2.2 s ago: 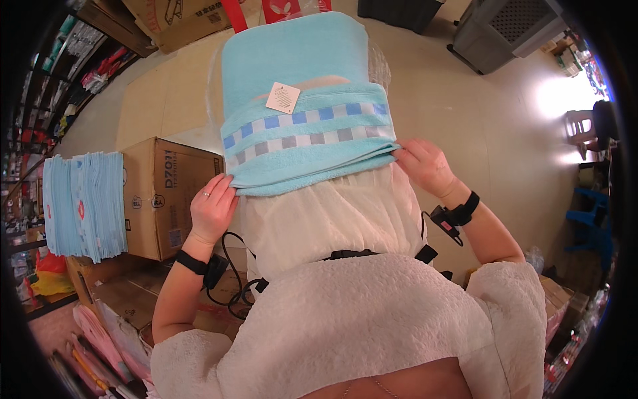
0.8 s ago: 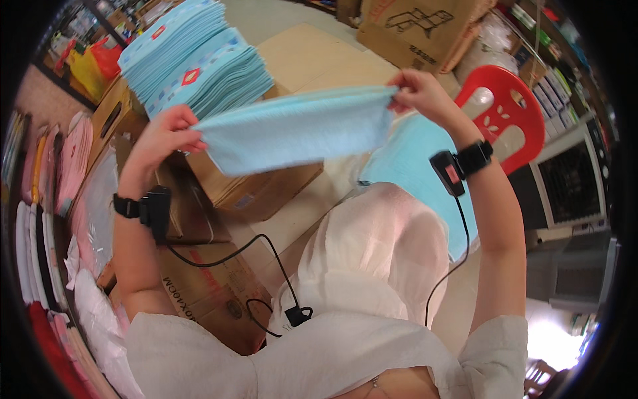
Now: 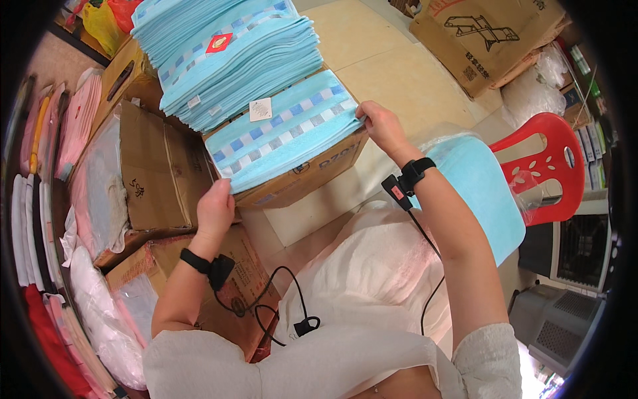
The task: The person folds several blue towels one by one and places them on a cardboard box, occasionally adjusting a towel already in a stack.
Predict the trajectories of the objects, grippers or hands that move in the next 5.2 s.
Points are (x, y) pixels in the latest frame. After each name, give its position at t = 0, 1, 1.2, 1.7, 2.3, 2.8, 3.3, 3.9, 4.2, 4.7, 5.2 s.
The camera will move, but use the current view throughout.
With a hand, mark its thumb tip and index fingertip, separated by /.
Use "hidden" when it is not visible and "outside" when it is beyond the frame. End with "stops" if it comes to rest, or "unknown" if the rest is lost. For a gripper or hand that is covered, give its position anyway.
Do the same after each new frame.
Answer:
light blue towel with checkered stripes: (480, 190) (480, 190) (480, 190) (480, 190) (480, 190) (479, 217) (485, 223) (519, 249) (512, 252) (526, 265) (526, 261)
left hand: (228, 193)/(229, 183) (253, 107)/(252, 111) (266, 128)/(272, 120) (421, 191)/(442, 188) (496, 398)/outside (403, 180)/(390, 173) (385, 164)/(383, 166) (480, 261)/(489, 244) (479, 250)/(477, 241) (515, 233)/(518, 229) (504, 258)/(506, 248)
right hand: (367, 118)/(361, 116) (435, 130)/(429, 122) (492, 163)/(490, 153) (526, 285)/(527, 280) (462, 277)/(457, 273) (455, 279)/(453, 279) (477, 300)/(475, 300) (482, 264)/(491, 251) (470, 272)/(477, 258) (534, 282)/(542, 278) (514, 270)/(515, 267)

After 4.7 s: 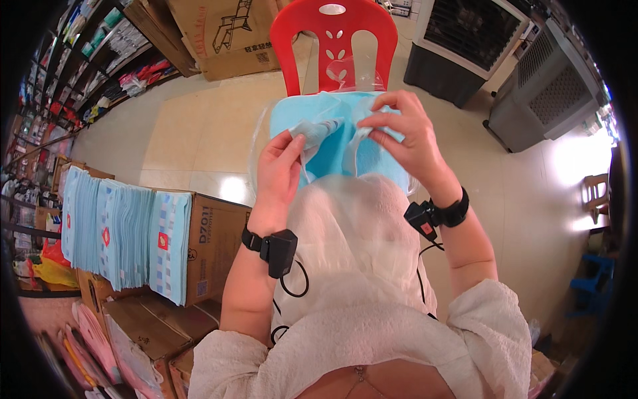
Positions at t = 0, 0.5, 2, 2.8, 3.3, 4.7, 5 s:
light blue towel with checkered stripes: (337, 138) (332, 134) (321, 245) (323, 244) (312, 205) (340, 186) (339, 176)
left hand: (301, 136)/(307, 128) (321, 159)/(324, 148) (319, 301)/(333, 299) (319, 302)/(332, 300) (260, 281)/(268, 275) (242, 134)/(244, 130) (242, 135)/(246, 132)
right hand: (375, 130)/(370, 118) (338, 154)/(341, 149) (276, 206)/(269, 203) (290, 212)/(286, 208) (305, 133)/(308, 124) (410, 114)/(412, 111) (408, 109)/(408, 106)

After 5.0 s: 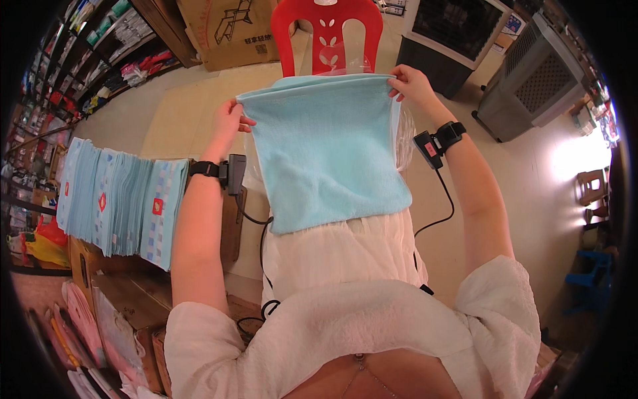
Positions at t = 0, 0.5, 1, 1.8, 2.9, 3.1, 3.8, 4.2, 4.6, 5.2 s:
light blue towel with checkered stripes: (329, 155) (324, 117) (315, 80) (333, 184) (347, 173) (328, 184) (316, 162) (327, 180) (329, 204) (327, 205)
left hand: (241, 103)/(244, 103) (231, 76)/(235, 71) (178, 53)/(184, 48) (109, 141)/(117, 121) (141, 153)/(145, 154) (139, 145)/(146, 126) unknown
right hand: (390, 82)/(390, 80) (402, 52)/(400, 48) (450, 22)/(444, 15) (545, 91)/(529, 78) (513, 108)/(505, 106) (502, 109)/(494, 107) unknown

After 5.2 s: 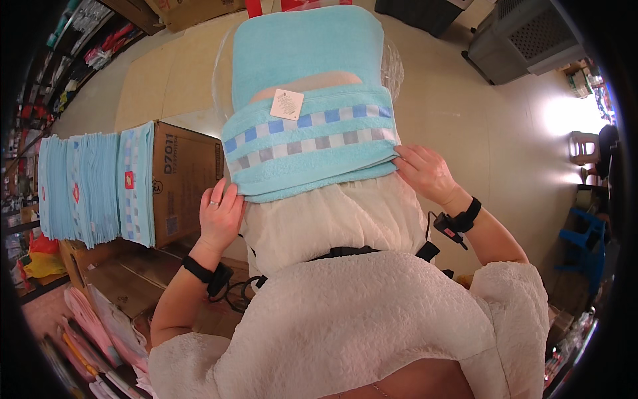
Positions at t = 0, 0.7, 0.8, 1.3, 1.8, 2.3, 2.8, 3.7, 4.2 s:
light blue towel with checkered stripes: (309, 142) (298, 120) (290, 118) (151, 121) (105, 178) (131, 186) stops
left hand: (243, 203)/(238, 195) (169, 152)/(165, 148) (161, 142)/(161, 135) (99, 181)/(101, 180) (118, 250)/(113, 248) (155, 248)/(148, 246) (123, 189)/(122, 193) (154, 147)/(136, 145) (159, 145)/(138, 138)
right hand: (401, 171)/(400, 160) (441, 71)/(438, 59) (435, 52)/(428, 34) outside (134, 104)/(128, 107) (159, 119)/(153, 124) (189, 63)/(181, 65) (376, 97)/(385, 92) (373, 93)/(373, 102)

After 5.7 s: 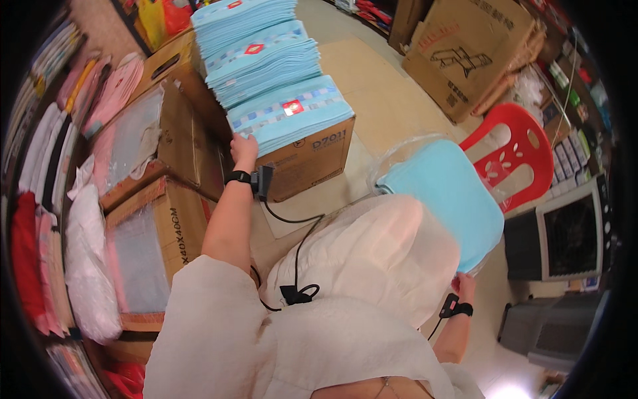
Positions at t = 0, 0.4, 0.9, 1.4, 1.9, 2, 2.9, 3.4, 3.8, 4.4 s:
light blue towel with checkered stripes: (447, 198) (447, 198) (471, 199) (461, 202) (446, 205) (465, 205) (440, 230) (441, 216) (454, 203) (431, 239)
left hand: (252, 135)/(238, 134) (258, 135)/(240, 130) (452, 208)/(457, 194) (455, 182)/(452, 180) (447, 181)/(444, 180) (449, 185)/(446, 183) (452, 203)/(451, 200) (444, 203)/(450, 198) (408, 129)/(417, 125) (335, 140)/(349, 138)
right hand: (459, 271)/(458, 276) (464, 273)/(462, 275) (520, 228)/(519, 219) (507, 238)/(505, 234) (477, 246)/(484, 241) (512, 243)/(520, 237) (478, 284)/(486, 278) (477, 240)/(478, 233) (515, 266)/(521, 256) (497, 344)/(504, 332)

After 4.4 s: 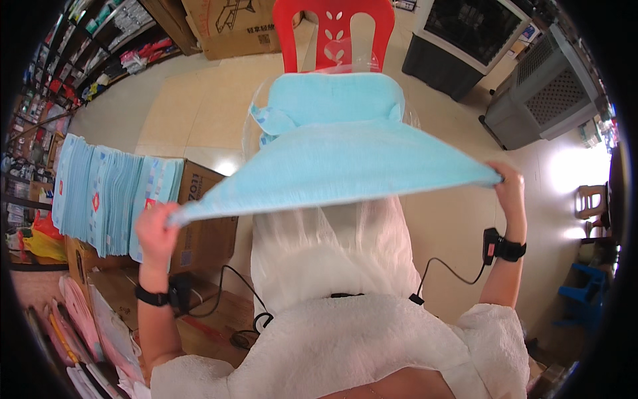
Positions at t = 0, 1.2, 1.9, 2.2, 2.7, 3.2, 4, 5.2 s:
light blue towel with checkered stripes: (337, 168) (334, 196) (337, 201) (298, 147) (297, 227) (297, 223) (269, 48) (327, 177)
left hand: (169, 217)/(171, 207) (300, 154)/(313, 144) (316, 178)/(311, 164) (228, 119)/(223, 98) (200, 240)/(218, 234) (244, 265)/(257, 267) (66, 73)/(80, 62) (241, 127)/(239, 128)
right hand: (497, 180)/(491, 164) (333, 167)/(337, 166) (325, 174)/(327, 167) (348, 160)/(348, 147) (396, 189)/(384, 183) (330, 186)/(325, 180) outside (386, 102)/(386, 102)

